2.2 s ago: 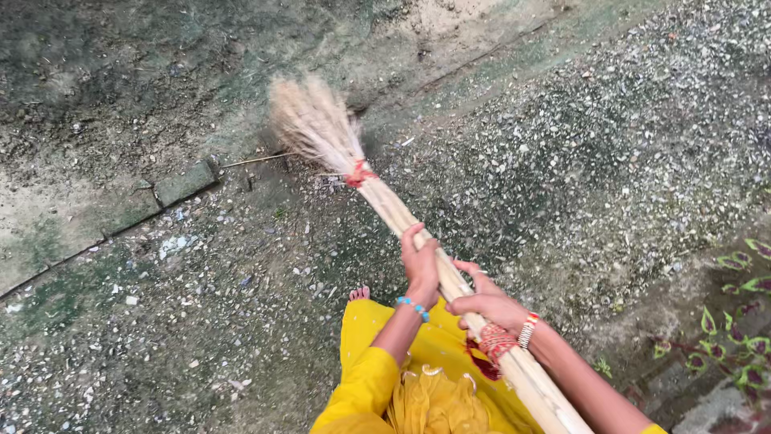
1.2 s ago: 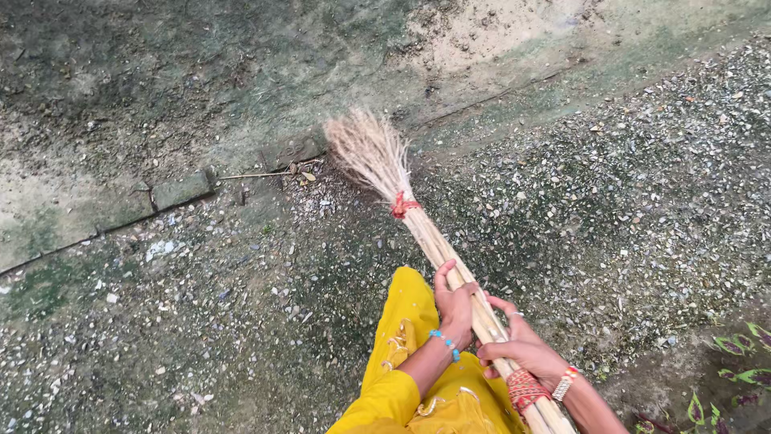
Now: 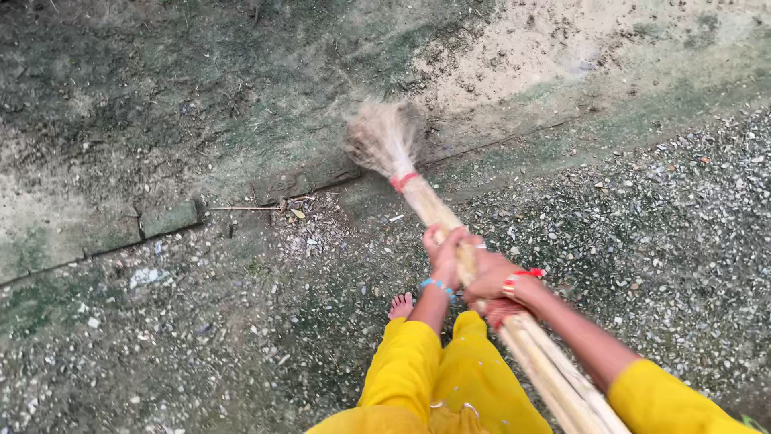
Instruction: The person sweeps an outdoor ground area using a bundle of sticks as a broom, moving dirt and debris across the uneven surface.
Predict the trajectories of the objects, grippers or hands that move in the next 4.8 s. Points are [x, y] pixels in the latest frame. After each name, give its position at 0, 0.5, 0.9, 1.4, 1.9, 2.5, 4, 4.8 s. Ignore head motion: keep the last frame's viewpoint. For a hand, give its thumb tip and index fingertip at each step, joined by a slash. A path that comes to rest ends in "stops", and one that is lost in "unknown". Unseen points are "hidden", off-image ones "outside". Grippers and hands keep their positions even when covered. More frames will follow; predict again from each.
stick broom tied with red string: [442, 221] [491, 225] [478, 238] [503, 209] [486, 200] [470, 177] [745, 69] [756, 3]
left hand: [463, 231]/[437, 225] [517, 238]/[483, 231] [499, 243]/[468, 243] [540, 225]/[502, 222] [513, 211]/[483, 212] [500, 199]/[469, 193] [766, 105]/[737, 95] [767, 41]/[738, 35]
right hand: [467, 301]/[473, 264] [551, 310]/[539, 243] [533, 311]/[525, 271] [581, 293]/[557, 234] [545, 261]/[524, 214] [542, 237]/[514, 196] outside outside

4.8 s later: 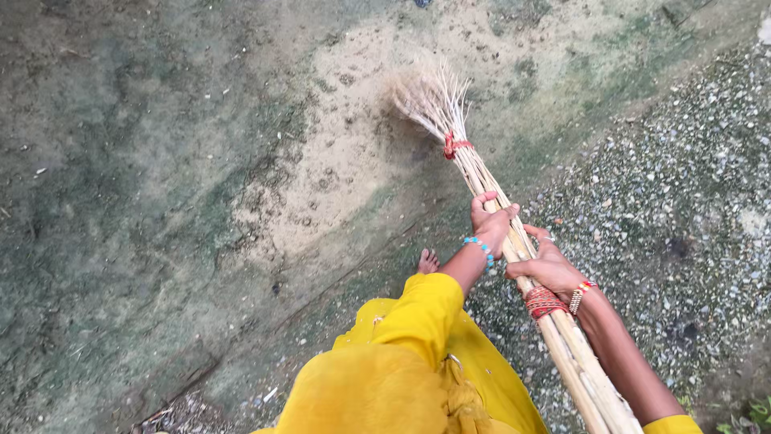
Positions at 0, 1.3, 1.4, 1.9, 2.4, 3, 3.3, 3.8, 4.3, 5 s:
stick broom tied with red string: [484, 188] [418, 77] [443, 79] [438, 176] [399, 18] outside [481, 52] outside outside outside
left hand: [516, 208]/[493, 197] [439, 114]/[430, 102] [450, 121]/[446, 107] [412, 218]/[433, 199] [391, 35]/[397, 25] [443, 40]/[459, 39] [451, 72]/[467, 77] outside outside outside
right hand: [511, 275]/[523, 230] [410, 119]/[432, 110] [424, 113]/[449, 114] [363, 177]/[393, 196] [363, 29]/[359, 33] outside [424, 29]/[440, 46] outside outside outside

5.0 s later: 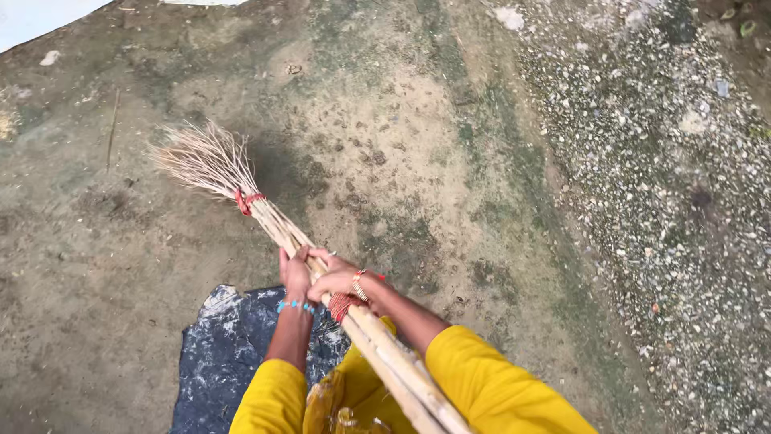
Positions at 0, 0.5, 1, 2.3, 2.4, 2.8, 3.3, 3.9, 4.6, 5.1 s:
stick broom tied with red string: [284, 234] [433, 152] [389, 114] [349, 33] [291, 53] [196, 40] outside outside outside outside
left hand: [305, 248]/[293, 241] [459, 178]/[434, 165] [404, 135]/[411, 140] [370, 62]/[366, 60] [315, 83]/[310, 83] [230, 71]/[222, 73] outside [205, 26]/[183, 39] outside outside
right hand: [315, 297]/[307, 255] [451, 213]/[455, 178] [400, 163]/[407, 163] [357, 61]/[359, 68] [302, 65]/[302, 64] [229, 52]/[222, 41] outside outside outside outside

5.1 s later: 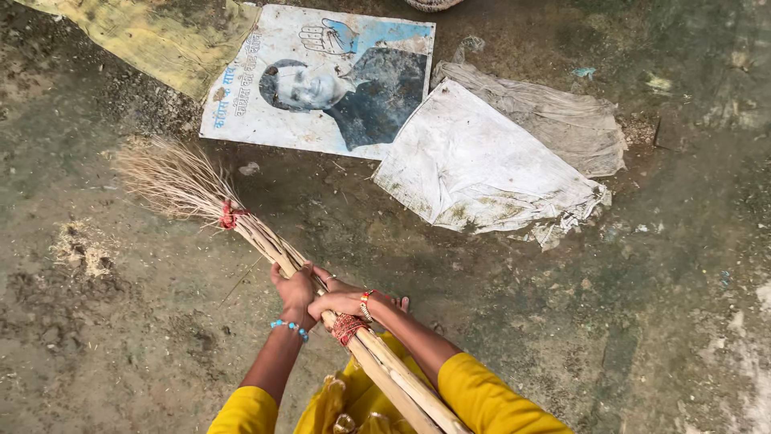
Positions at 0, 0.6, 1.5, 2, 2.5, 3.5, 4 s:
stick broom tied with red string: [276, 248] [563, 207] [392, 141] [627, 122] [344, 109] [624, 175] [414, 103]
left hand: [307, 262]/[281, 260] [584, 245]/[562, 219] [412, 166]/[387, 167] [644, 157]/[620, 146] [363, 135]/[353, 135] [639, 216]/[611, 191] [416, 139]/[412, 139]
right hand: [320, 315]/[319, 269] [563, 283]/[562, 274] [445, 195]/[430, 158] [617, 170]/[645, 159] [384, 150]/[372, 130] [620, 233]/[638, 216] [439, 148]/[441, 129]

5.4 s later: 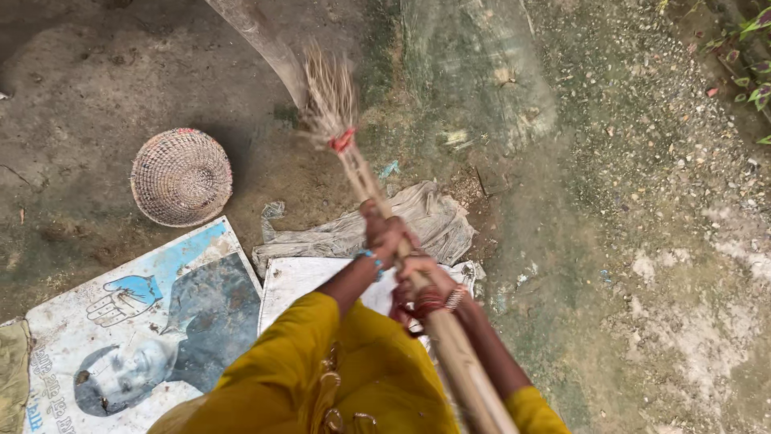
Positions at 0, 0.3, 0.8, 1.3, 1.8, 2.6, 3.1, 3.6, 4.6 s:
stick broom tied with red string: [369, 193] [471, 204] [351, 146] [439, 127] [391, 88] [519, 99] [349, 35] outside outside
left hand: [399, 220]/[378, 199] [495, 250]/[480, 222] [373, 177]/[363, 170] [460, 170]/[446, 147] [409, 111]/[396, 105] [526, 124]/[509, 115] [372, 59]/[355, 63] [423, 11]/[400, 9] outside
right hand: [401, 275]/[402, 275] [483, 301]/[482, 305] [369, 212]/[373, 217] [442, 195]/[454, 179] [406, 126]/[398, 122] [511, 157]/[527, 146] [375, 51]/[374, 47] outside outside

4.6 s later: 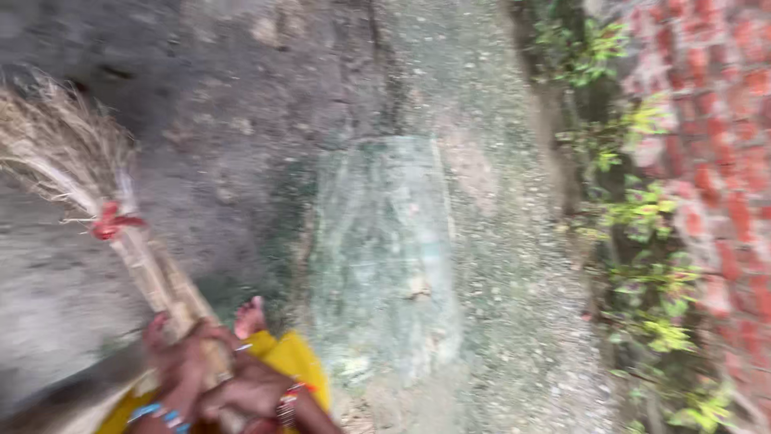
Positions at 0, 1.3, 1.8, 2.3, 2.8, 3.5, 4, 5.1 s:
stick broom tied with red string: [166, 293] [307, 214] [358, 191] [203, 173] [335, 158] [294, 105] [239, 190] [126, 247]
left hand: [211, 326]/[173, 314] [333, 236]/[301, 230] [378, 212]/[355, 203] [238, 201]/[210, 197] [367, 187]/[341, 175] [339, 130]/[304, 119] [292, 194]/[276, 196] [188, 221]/[174, 260]
right hand: [209, 411]/[208, 347] [355, 297]/[349, 257] [371, 251]/[378, 224] [244, 254]/[245, 207] [361, 224]/[365, 201] [352, 174]/[342, 154] [324, 234]/[309, 222] [241, 219]/[190, 204]

